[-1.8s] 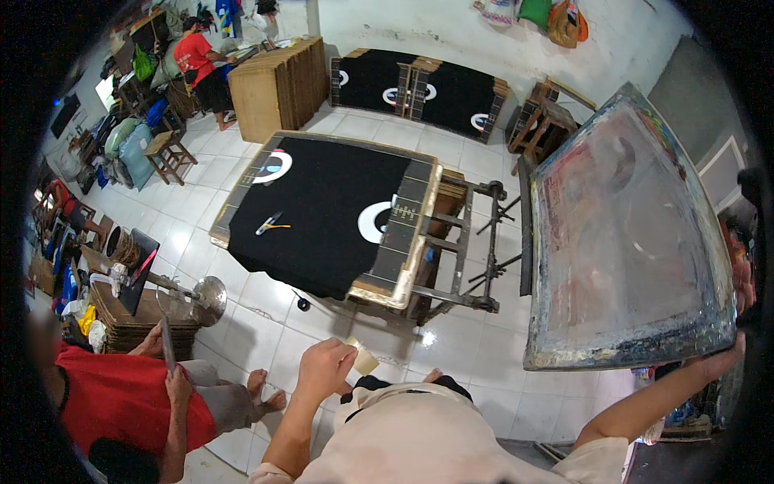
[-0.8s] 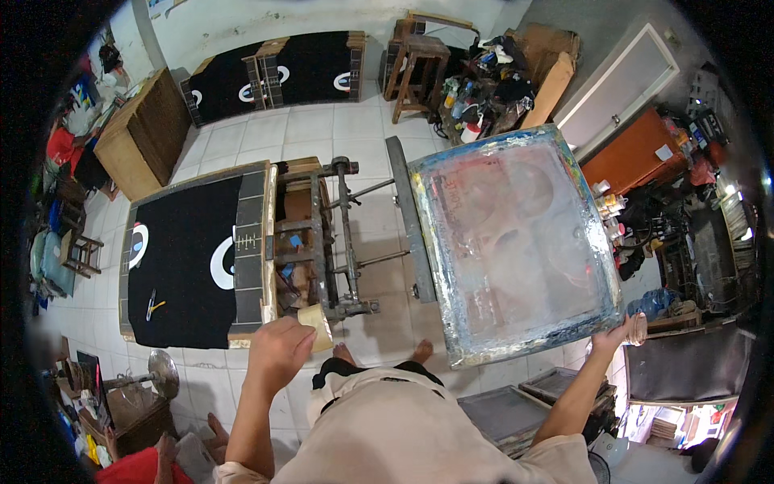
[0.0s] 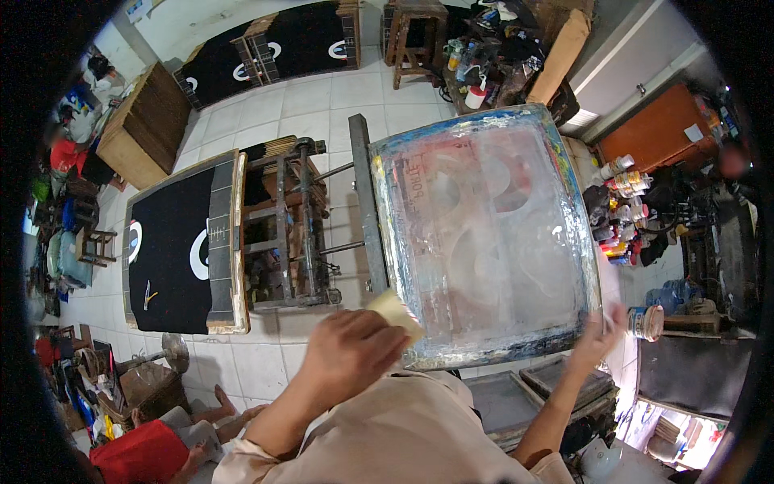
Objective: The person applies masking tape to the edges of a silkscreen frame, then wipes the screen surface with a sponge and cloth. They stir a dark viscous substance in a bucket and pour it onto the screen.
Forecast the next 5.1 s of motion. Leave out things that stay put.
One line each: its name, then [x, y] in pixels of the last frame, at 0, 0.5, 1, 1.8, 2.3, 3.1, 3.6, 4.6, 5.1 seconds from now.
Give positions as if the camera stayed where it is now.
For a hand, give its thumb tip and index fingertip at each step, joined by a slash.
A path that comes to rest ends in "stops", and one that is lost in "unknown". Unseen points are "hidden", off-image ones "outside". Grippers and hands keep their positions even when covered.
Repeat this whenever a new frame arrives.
roll of clear tape: [395, 318] [440, 334] [500, 301] [400, 313] [377, 293] [394, 275] [426, 293] [526, 224] [518, 219]
left hand: [401, 344]/[394, 340] [396, 317]/[393, 309] [437, 301]/[440, 292] [385, 351]/[386, 340] [374, 339]/[370, 336] [396, 327]/[401, 314] [410, 285]/[410, 266] [466, 228]/[459, 225] [463, 224]/[454, 224]
right hand: [587, 323]/[607, 312] [447, 361]/[451, 340] [513, 333]/[519, 311] [397, 349]/[391, 327] [402, 336]/[399, 327] [426, 313]/[441, 292] [431, 321]/[436, 301] [526, 226]/[539, 213] [512, 218]/[528, 209]

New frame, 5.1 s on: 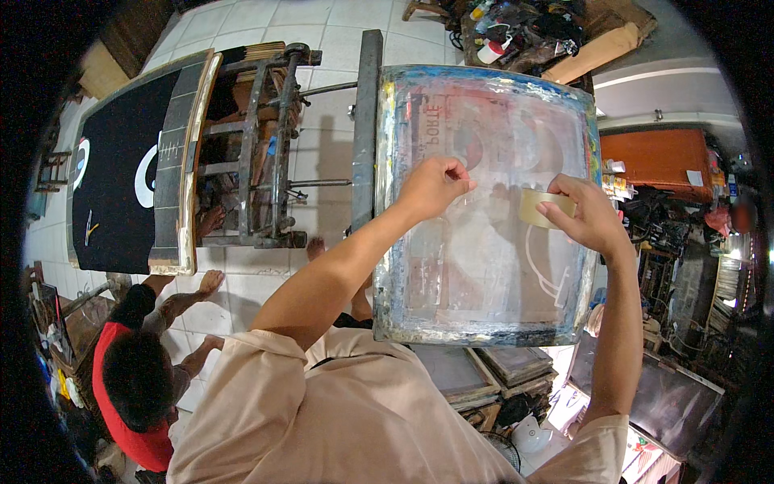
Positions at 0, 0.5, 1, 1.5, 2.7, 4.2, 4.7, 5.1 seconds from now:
left hand: [474, 188]/[462, 184] [472, 193]/[462, 188] [468, 192]/[460, 185] [468, 193]/[461, 186] [454, 193]/[460, 166] [436, 252]/[444, 211] [434, 251]/[442, 209] [448, 250]/[455, 206]
right hand: [542, 206]/[556, 200] [531, 202]/[546, 198] [524, 200]/[540, 197] [522, 202]/[537, 196] [519, 203]/[535, 202] [530, 209]/[542, 204] stops

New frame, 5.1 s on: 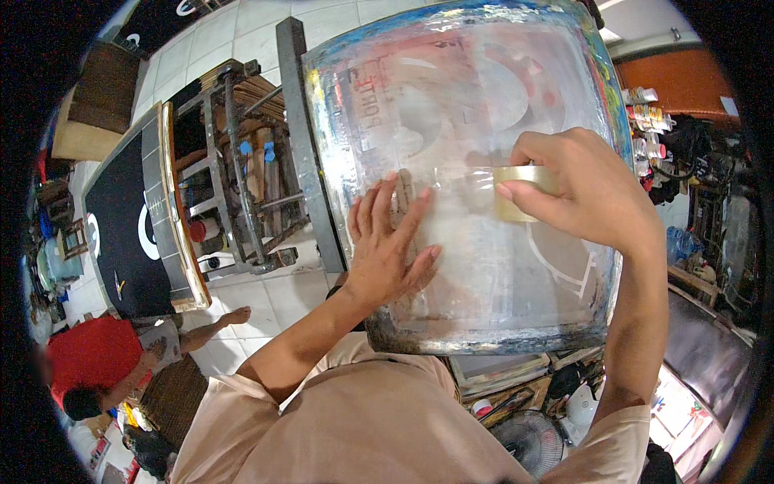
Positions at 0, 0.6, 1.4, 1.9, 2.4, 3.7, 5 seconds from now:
roll of clear tape: [525, 194] [522, 203] [535, 193] [559, 186] [554, 181] [613, 191] [546, 172]
yellow-handled thread snips: [118, 286] [118, 286] [118, 286] [118, 286] [118, 286] [118, 286] [419, 297]
left hand: [434, 247]/[428, 194] [448, 243]/[442, 198] [487, 232]/[455, 166] [508, 237]/[470, 163] [514, 237]/[483, 165] [135, 286]/[127, 281] [417, 284]/[432, 248]
right hand: [513, 188]/[530, 171] [512, 225]/[517, 190] [522, 200]/[533, 175] [534, 184]/[560, 165] [535, 177]/[556, 159] [618, 183]/[630, 181] [525, 161]/[546, 149]

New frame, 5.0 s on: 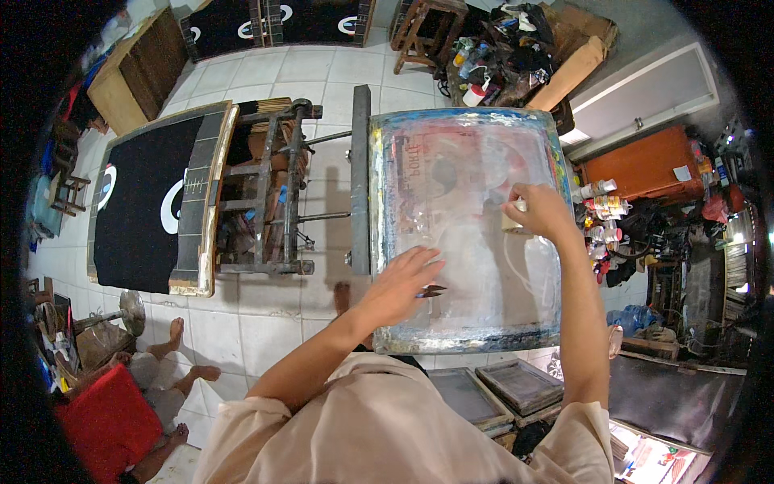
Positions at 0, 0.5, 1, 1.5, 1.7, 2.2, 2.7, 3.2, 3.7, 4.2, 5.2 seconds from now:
roll of clear tape: [516, 215] [514, 222] [538, 227] [540, 226] [540, 227] [541, 227] [540, 228] [540, 227] [584, 248] [532, 358] [452, 351]
yellow-handled thread snips: [429, 292] [482, 259] [471, 284] [482, 274] [491, 276] [499, 254] [501, 253] [493, 261] [504, 256] [441, 260] [345, 274]
left hand: [422, 293]/[439, 262] [474, 265]/[492, 230] [461, 290]/[473, 267] [478, 284]/[481, 295] [487, 268]/[495, 283] [499, 247]/[506, 261] [501, 247]/[506, 260] [489, 272]/[492, 232] [495, 263]/[508, 223] [431, 260]/[444, 222] [362, 276]/[367, 276]
right hand: [504, 207]/[517, 203] [509, 220]/[521, 212] [531, 226]/[538, 218] [530, 213]/[533, 214] [530, 211]/[532, 212] [530, 212]/[533, 212] [530, 211]/[533, 212] [528, 212]/[532, 213] [577, 233]/[584, 236] [533, 345]/[533, 347] [451, 336]/[455, 339]

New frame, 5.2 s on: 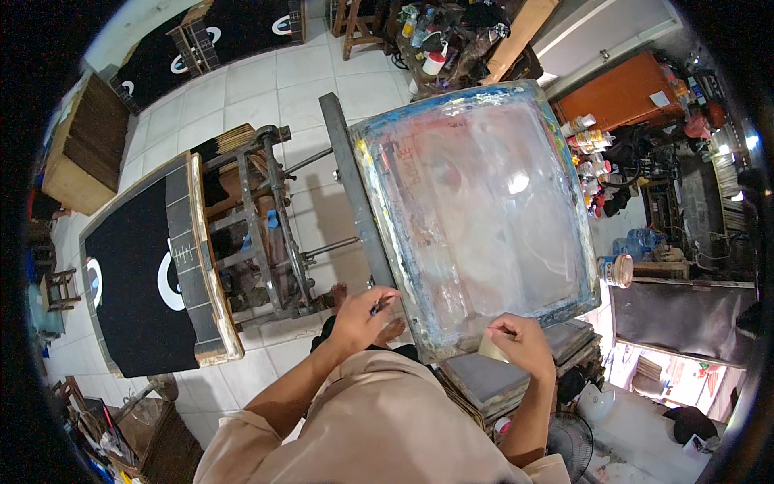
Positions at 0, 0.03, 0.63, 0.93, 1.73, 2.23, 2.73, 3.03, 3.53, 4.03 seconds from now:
roll of clear tape: [495, 346] [491, 344] [458, 348] [447, 346] [435, 341] [448, 342] [423, 323] [415, 308] [412, 306] [418, 303]
yellow-handled thread snips: [376, 307] [376, 300] [415, 310] [402, 311] [393, 299] [406, 314] [388, 289] [386, 271] [387, 267] [383, 254]
left hand: [392, 301]/[395, 297] [388, 295]/[390, 291] [434, 335]/[438, 294] [420, 318]/[419, 315] [416, 311]/[414, 302] [429, 322]/[425, 322] [412, 296]/[406, 294] [404, 277]/[399, 276] [403, 275]/[404, 266] [406, 269]/[401, 265]
right hand: [491, 333]/[494, 333] [487, 331]/[490, 331] [461, 330]/[464, 337] [453, 330]/[456, 335] [439, 322]/[445, 328] [450, 325]/[454, 325] [421, 323]/[428, 308] [409, 320]/[423, 292] [406, 321]/[426, 295] [411, 322]/[424, 321]

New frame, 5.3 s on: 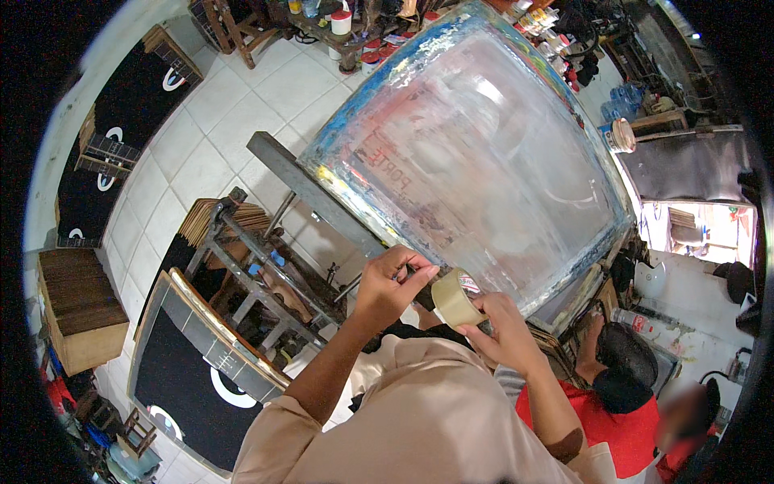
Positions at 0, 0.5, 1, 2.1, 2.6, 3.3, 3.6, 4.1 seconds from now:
roll of clear tape: [458, 300] [459, 299] [459, 298] [495, 283] [493, 275] [495, 270] stops
yellow-handled thread snips: [408, 271] [406, 270] [406, 270] [336, 131] [336, 128] stops
left hand: [429, 273]/[424, 271] [432, 267]/[426, 268] [434, 266]/[428, 266] [361, 124]/[351, 127] [360, 118]/[349, 116] stops
right hand: [462, 331]/[474, 309] [462, 331]/[475, 310] [462, 330]/[475, 308] [491, 305]/[506, 290] [496, 292]/[503, 273] [500, 279]/[502, 259] [496, 276]/[498, 258] [497, 268]/[498, 252]

